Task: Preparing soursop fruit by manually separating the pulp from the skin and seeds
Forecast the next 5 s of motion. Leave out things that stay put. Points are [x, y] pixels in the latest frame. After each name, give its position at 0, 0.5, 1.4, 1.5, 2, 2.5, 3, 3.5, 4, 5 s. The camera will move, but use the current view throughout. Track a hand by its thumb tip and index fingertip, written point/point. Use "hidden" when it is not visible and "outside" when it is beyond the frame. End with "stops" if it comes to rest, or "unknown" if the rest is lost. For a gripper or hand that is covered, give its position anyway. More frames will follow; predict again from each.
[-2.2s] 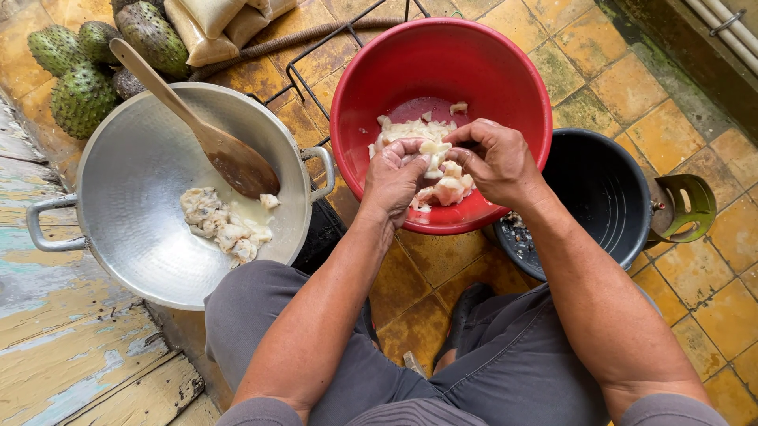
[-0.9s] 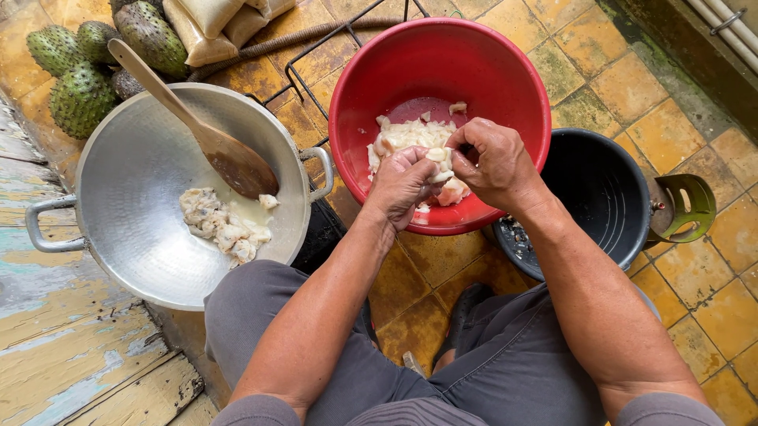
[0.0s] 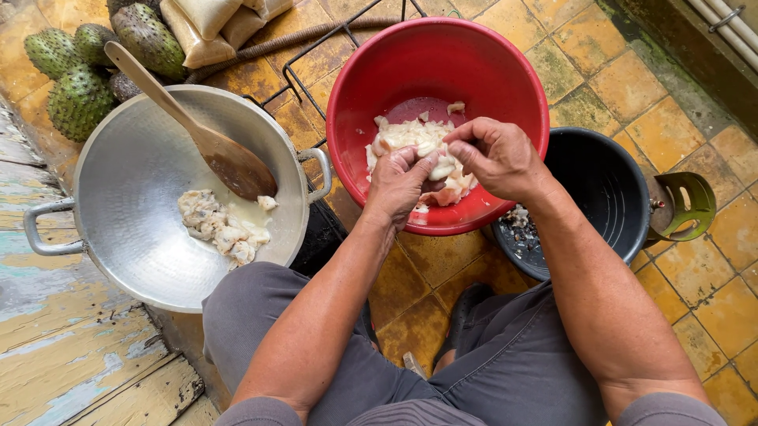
small white soursop pulp piece: [441, 167] [436, 167] [440, 174] [437, 170] [432, 167] [431, 167] [431, 167] [433, 155] stops
left hand: [434, 153]/[436, 156] [426, 149]/[432, 151] [439, 177]/[445, 152] [434, 173]/[440, 149] [429, 167]/[433, 155] [435, 162]/[432, 157] [436, 160]/[434, 157] [418, 149]/[419, 147] [435, 165]/[424, 159] [424, 156]/[424, 149]
right hand: [455, 148]/[450, 146] [465, 148]/[466, 144] [461, 148]/[462, 145] [466, 143]/[469, 141] [457, 155]/[456, 151] [446, 168]/[446, 160] [448, 165]/[445, 160] [459, 158]/[453, 148] [448, 160]/[446, 149] [465, 151]/[461, 144]

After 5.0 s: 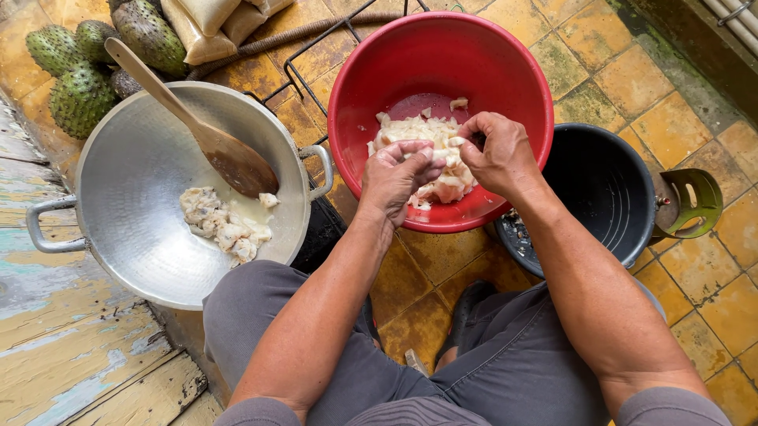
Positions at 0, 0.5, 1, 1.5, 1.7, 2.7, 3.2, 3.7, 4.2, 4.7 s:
left hand: [425, 152]/[425, 145] [405, 146]/[415, 134] [410, 151]/[415, 134] [413, 151]/[415, 134] [415, 150]/[419, 134] [402, 135]/[405, 123] [412, 144]/[399, 127] [357, 117]/[399, 118] [419, 156]/[426, 148] [445, 157]/[448, 117]
right hand: [466, 147]/[463, 140] [475, 138]/[458, 134] [450, 151]/[446, 142] [444, 147]/[445, 135] [443, 147]/[444, 140] [442, 145]/[442, 140] [431, 140]/[441, 137] [427, 156]/[427, 162] [490, 136]/[479, 127] [526, 221]/[535, 193]

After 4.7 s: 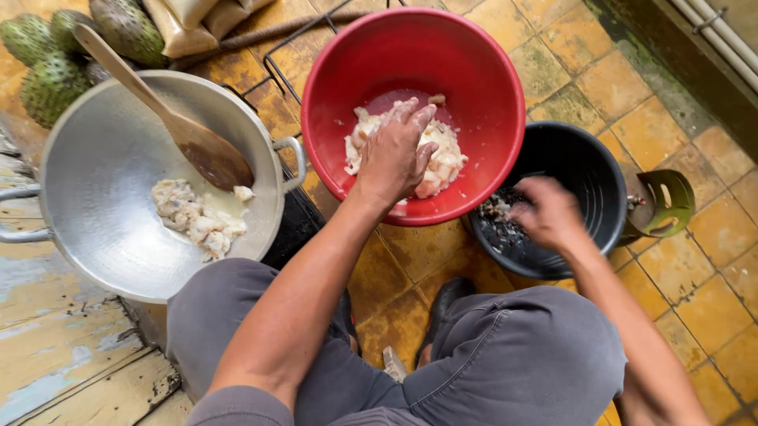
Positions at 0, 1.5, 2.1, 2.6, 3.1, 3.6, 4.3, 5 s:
large seedy soursop pulp chunk: [206, 230] [206, 230] [206, 230] [206, 230] [224, 235] [220, 230] [220, 228] [204, 212]
left hand: [429, 146]/[430, 106] [427, 142]/[429, 144] [437, 132]/[434, 142] [383, 125]/[377, 100] [210, 205]/[179, 216] [217, 225]/[195, 220] [208, 230]/[210, 215] [177, 193]/[192, 189]
right hand: [512, 214]/[520, 185] [443, 112]/[434, 101] [423, 109]/[415, 102] [427, 62]/[429, 74] [416, 90]/[414, 88] [415, 89]/[416, 86] [422, 93]/[420, 82] [405, 112]/[400, 110]

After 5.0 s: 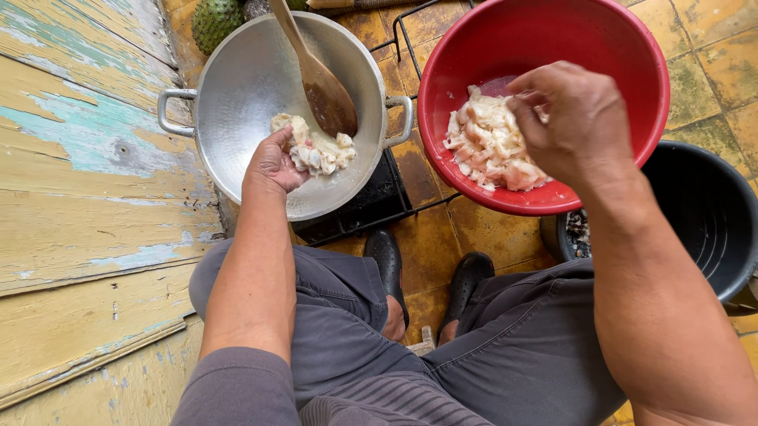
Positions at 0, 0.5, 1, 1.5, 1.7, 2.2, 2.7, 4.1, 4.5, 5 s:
large seedy soursop pulp chunk: [304, 150] [388, 110] [477, 92] [541, 98] [536, 102] [519, 105] [525, 101] stops
left hand: [289, 128]/[301, 129] [362, 74]/[378, 79] [452, 64]/[462, 66] [553, 105]/[528, 90] [550, 109]/[520, 89] [539, 115]/[518, 95] [535, 110]/[523, 91] [559, 119]/[521, 98] [557, 121]/[522, 101] [550, 119]/[513, 97]
right hand: [522, 98]/[518, 94] [407, 141]/[398, 116] [508, 105]/[508, 92] [594, 101]/[586, 92] [592, 103]/[590, 91] [605, 90]/[608, 85] [739, 135]/[748, 122] [576, 117]/[585, 103] [587, 112]/[590, 95] [567, 111]/[568, 90]

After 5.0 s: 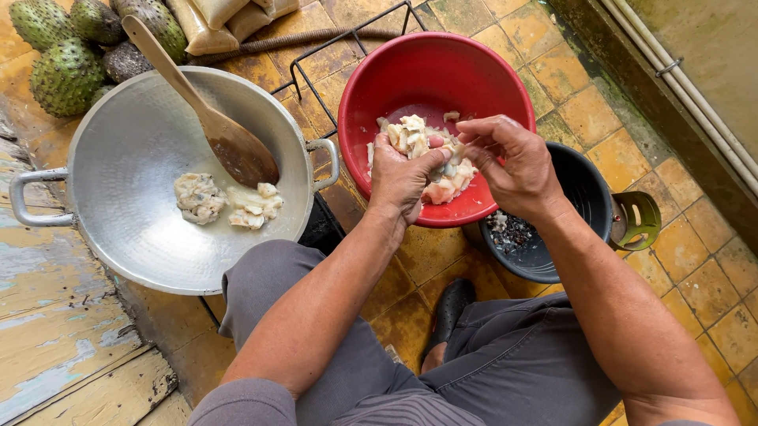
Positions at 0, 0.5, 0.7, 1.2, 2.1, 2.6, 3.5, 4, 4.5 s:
right hand: [462, 148]/[459, 128] [475, 157]/[472, 146] [469, 160]/[466, 147] [478, 147]/[468, 146] [474, 152]/[468, 143] [467, 151]/[450, 137] [471, 154]/[471, 145] [461, 161]/[462, 149] [463, 164]/[460, 147]

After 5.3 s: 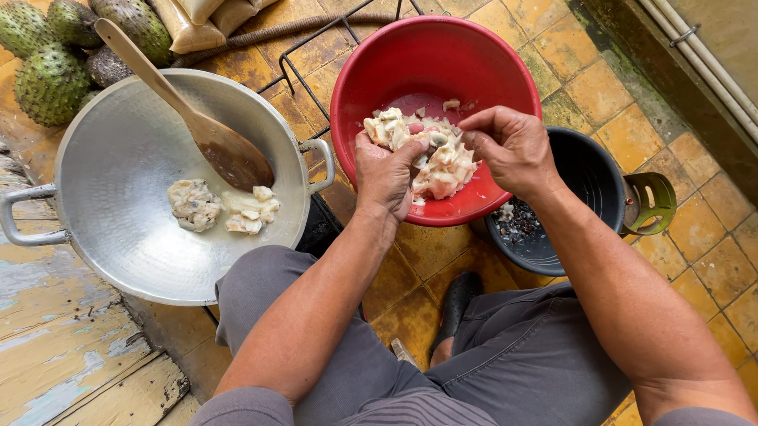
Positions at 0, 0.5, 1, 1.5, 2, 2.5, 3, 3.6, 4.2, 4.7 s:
large seedy soursop pulp chunk: [403, 136] [413, 139] [413, 143] stops
left hand: [426, 143]/[385, 125] [433, 150]/[391, 132] [434, 153]/[395, 134] [436, 150]/[392, 136] [440, 155]/[396, 132] [439, 159]/[396, 130] [440, 158]/[398, 129] stops
right hand: [469, 136]/[465, 124] [448, 151]/[443, 131] [459, 147]/[448, 141] [457, 145]/[453, 140] [448, 143]/[456, 141] [446, 148]/[456, 146] [449, 153]/[463, 152] [460, 146]/[465, 128] [460, 138]/[452, 138] [467, 141]/[457, 133]

